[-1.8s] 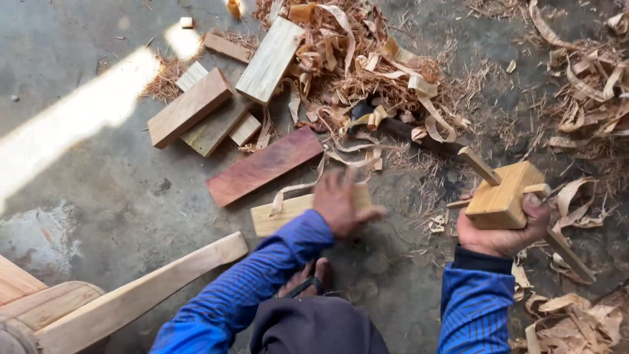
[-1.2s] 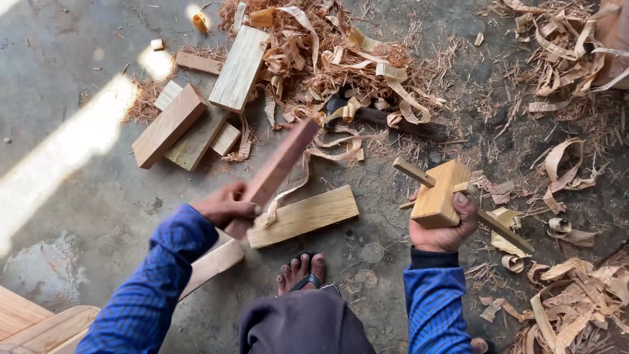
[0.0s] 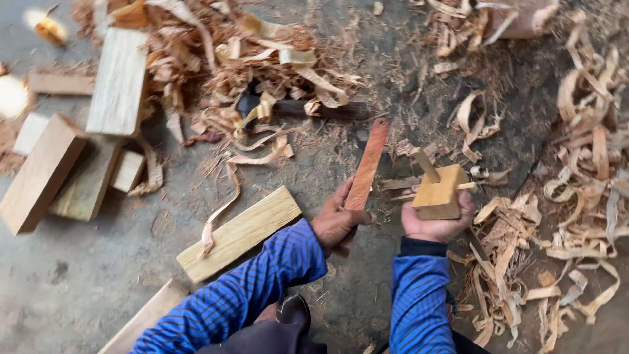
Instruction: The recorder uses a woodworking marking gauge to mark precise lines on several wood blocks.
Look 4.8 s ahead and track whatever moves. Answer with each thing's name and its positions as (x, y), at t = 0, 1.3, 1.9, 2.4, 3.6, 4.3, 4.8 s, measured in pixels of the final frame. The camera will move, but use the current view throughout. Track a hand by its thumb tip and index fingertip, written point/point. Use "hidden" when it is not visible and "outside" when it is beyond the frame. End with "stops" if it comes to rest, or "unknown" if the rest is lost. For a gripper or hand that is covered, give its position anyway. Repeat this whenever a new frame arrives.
wooden marking gauge: (440, 193) (416, 223) (414, 216) (398, 233) (397, 237) (393, 211) (388, 216)
reddish wood block: (364, 179) (398, 189) (393, 193) (385, 180) (385, 188) (373, 191) (367, 201)
left hand: (369, 224)/(362, 181) (376, 186)/(377, 176) (374, 200)/(378, 182) (366, 191)/(366, 183) (368, 196)/(379, 188) (383, 261)/(356, 200) (364, 271)/(349, 211)
right hand: (468, 195)/(455, 174) (435, 224)/(426, 205) (431, 220)/(418, 198) (415, 241)/(411, 218) (417, 248)/(412, 237) (403, 211)/(392, 197) (397, 209)/(391, 195)

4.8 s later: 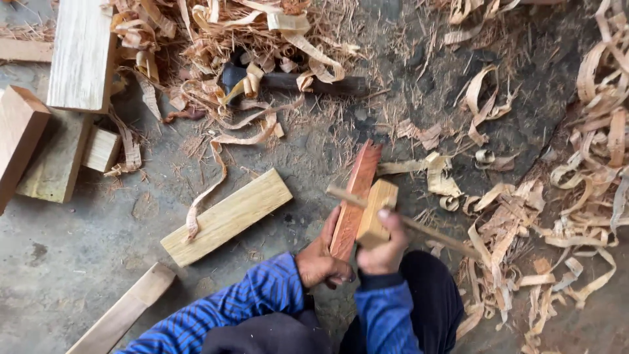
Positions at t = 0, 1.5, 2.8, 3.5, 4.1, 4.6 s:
wooden marking gauge: (377, 212) (376, 178) (429, 228) (394, 252) (379, 273) (389, 243)
reddish wood block: (354, 204) (325, 224) (385, 190) (368, 190) stops
left hand: (348, 273)/(335, 202) (341, 244)/(338, 175) (370, 235)/(389, 182) (359, 184)/(367, 192) (350, 187)/(370, 204) (353, 189)/(375, 208)
right hand: (388, 206)/(382, 187) (387, 178)/(382, 156) (460, 239)/(445, 202) (416, 260)/(408, 227) (400, 271)/(395, 238) (407, 245)/(395, 221)

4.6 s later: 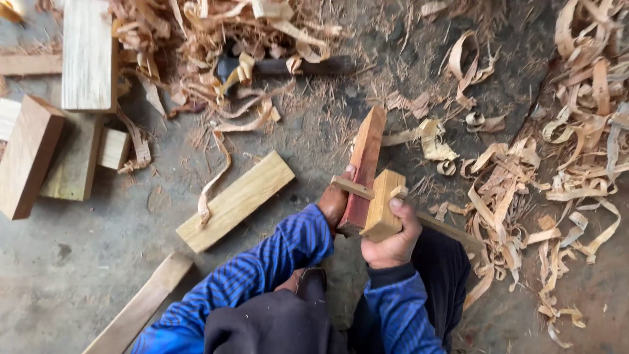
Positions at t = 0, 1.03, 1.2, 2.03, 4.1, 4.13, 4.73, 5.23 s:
wooden marking gauge: (384, 206) (385, 164) (378, 202) (330, 201) hidden hidden hidden hidden
reddish wood block: (363, 169) (358, 172) (360, 169) (296, 215) (195, 171) stops
whitish wood block: (88, 54) (88, 54) (88, 54) (88, 54) (114, 109) (110, 104) (165, 90) (165, 90)
light brown wood block: (28, 155) (28, 155) (28, 155) (28, 155) (28, 155) (28, 155) (4, 161) (130, 164)
left hand: (349, 166)/(374, 183) (345, 173)/(362, 185) (341, 171)/(360, 183) (308, 244)/(313, 178) (113, 152)/(102, 135) (120, 148)/(97, 129) (13, 184)/outside (74, 178)/(126, 160)
right hand: (400, 203)/(389, 185) (399, 166)/(390, 154) (391, 203)/(387, 180) (344, 192)/(346, 171) unknown

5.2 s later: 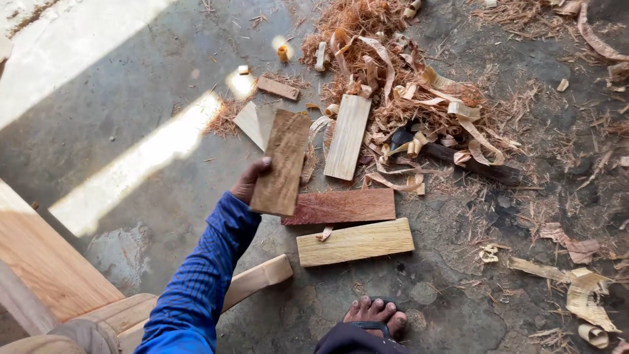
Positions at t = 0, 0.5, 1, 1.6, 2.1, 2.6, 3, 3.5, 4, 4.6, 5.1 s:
wooden marking gauge: hidden (509, 329) (478, 325) (489, 306) (484, 310) (492, 292) (501, 278) (480, 276) (520, 289) (544, 274) (548, 323)
light brown wood block: (281, 162) (447, 274) (456, 277) (456, 290) (460, 284) (454, 293) (450, 295) (437, 284) (443, 309) (457, 304) (503, 276)
left hand: (268, 163)/(298, 164) (440, 267)/(461, 285) (455, 275)/(463, 290) (449, 277)/(443, 293) (450, 280)/(462, 299) (447, 289)/(446, 297) (443, 282)/(444, 304) (442, 315)/(453, 278) outside/(440, 287) outside/(442, 283) (471, 305)/(515, 268)
right hand: (402, 321)/(391, 310) (534, 348)/(530, 316) (496, 329)/(495, 299) (503, 315)/(493, 294) (502, 322)/(495, 298) (507, 299)/(497, 285) (517, 278)/(507, 266) (491, 278)/(484, 261) (543, 305)/(534, 283) (554, 293)/(538, 266) (592, 342)/(576, 305)

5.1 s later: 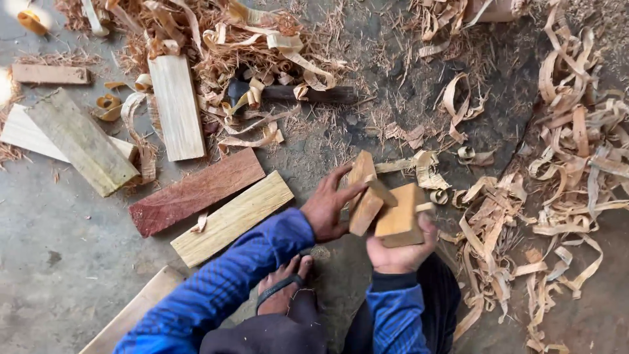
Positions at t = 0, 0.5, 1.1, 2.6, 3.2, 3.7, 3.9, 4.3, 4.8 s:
wooden marking gauge: (401, 214) (374, 227) (370, 228) (372, 188) (373, 187) (341, 237) (335, 219) (354, 214) (341, 252)
light brown wood block: (364, 193) (352, 197) (355, 196) (352, 201) (353, 206) (330, 215) (317, 222) (322, 245) (322, 240)
left hand: (351, 229)/(368, 182) (357, 233)/(352, 200) (353, 224)/(352, 200) (339, 227)/(336, 199) (343, 230)/(337, 196) (326, 270)/(313, 209) (313, 298)/(296, 212) (307, 332)/(298, 231) (303, 331)/(290, 228)
right hand: (428, 214)/(414, 190) (394, 225)/(388, 207) (389, 222)/(379, 203) (386, 189)/(377, 179) (386, 182)/(375, 170) (351, 231)/(346, 212) (352, 229)/(343, 210) (372, 221)/(364, 203) (354, 259)/(348, 225)

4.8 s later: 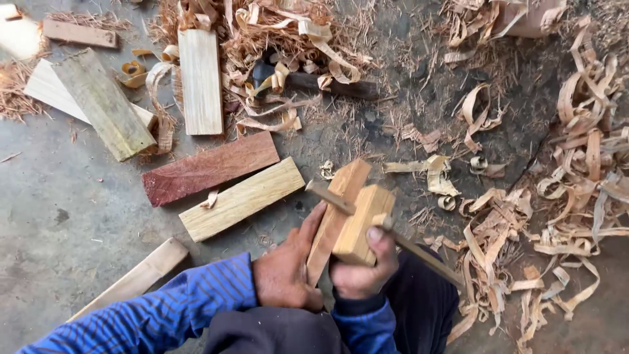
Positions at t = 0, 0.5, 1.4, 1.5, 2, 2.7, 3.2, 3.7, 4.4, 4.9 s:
wooden marking gauge: (365, 225) (379, 199) (395, 201) (395, 204) (391, 190) (391, 170) (433, 167) (396, 200) (376, 207) (377, 183)
light brown wood block: (335, 221) (344, 210) (214, 76) stops
greenish weathered wood block: (103, 103) (103, 103) (81, 87) (124, 85) (348, 176) (365, 190) (372, 218) (353, 214) (353, 190) (354, 192)
left hand: (320, 294)/(317, 197) (328, 293)/(326, 195) (135, 126)/(84, 112) (148, 130)/(137, 116) (333, 180)/(341, 173) (350, 194)/(351, 186) (366, 241)/(363, 186) (349, 227)/(361, 179) (358, 220)/(352, 180) (361, 223)/(351, 183)
right hand: (379, 232)/(373, 201) (397, 199)/(388, 174) (412, 199)/(400, 181) (413, 204)/(404, 183) (410, 190)/(402, 176) (403, 167)/(396, 158) (449, 162)/(437, 152) (419, 200)/(405, 183) (391, 207)/(383, 195) (387, 178)/(376, 168)

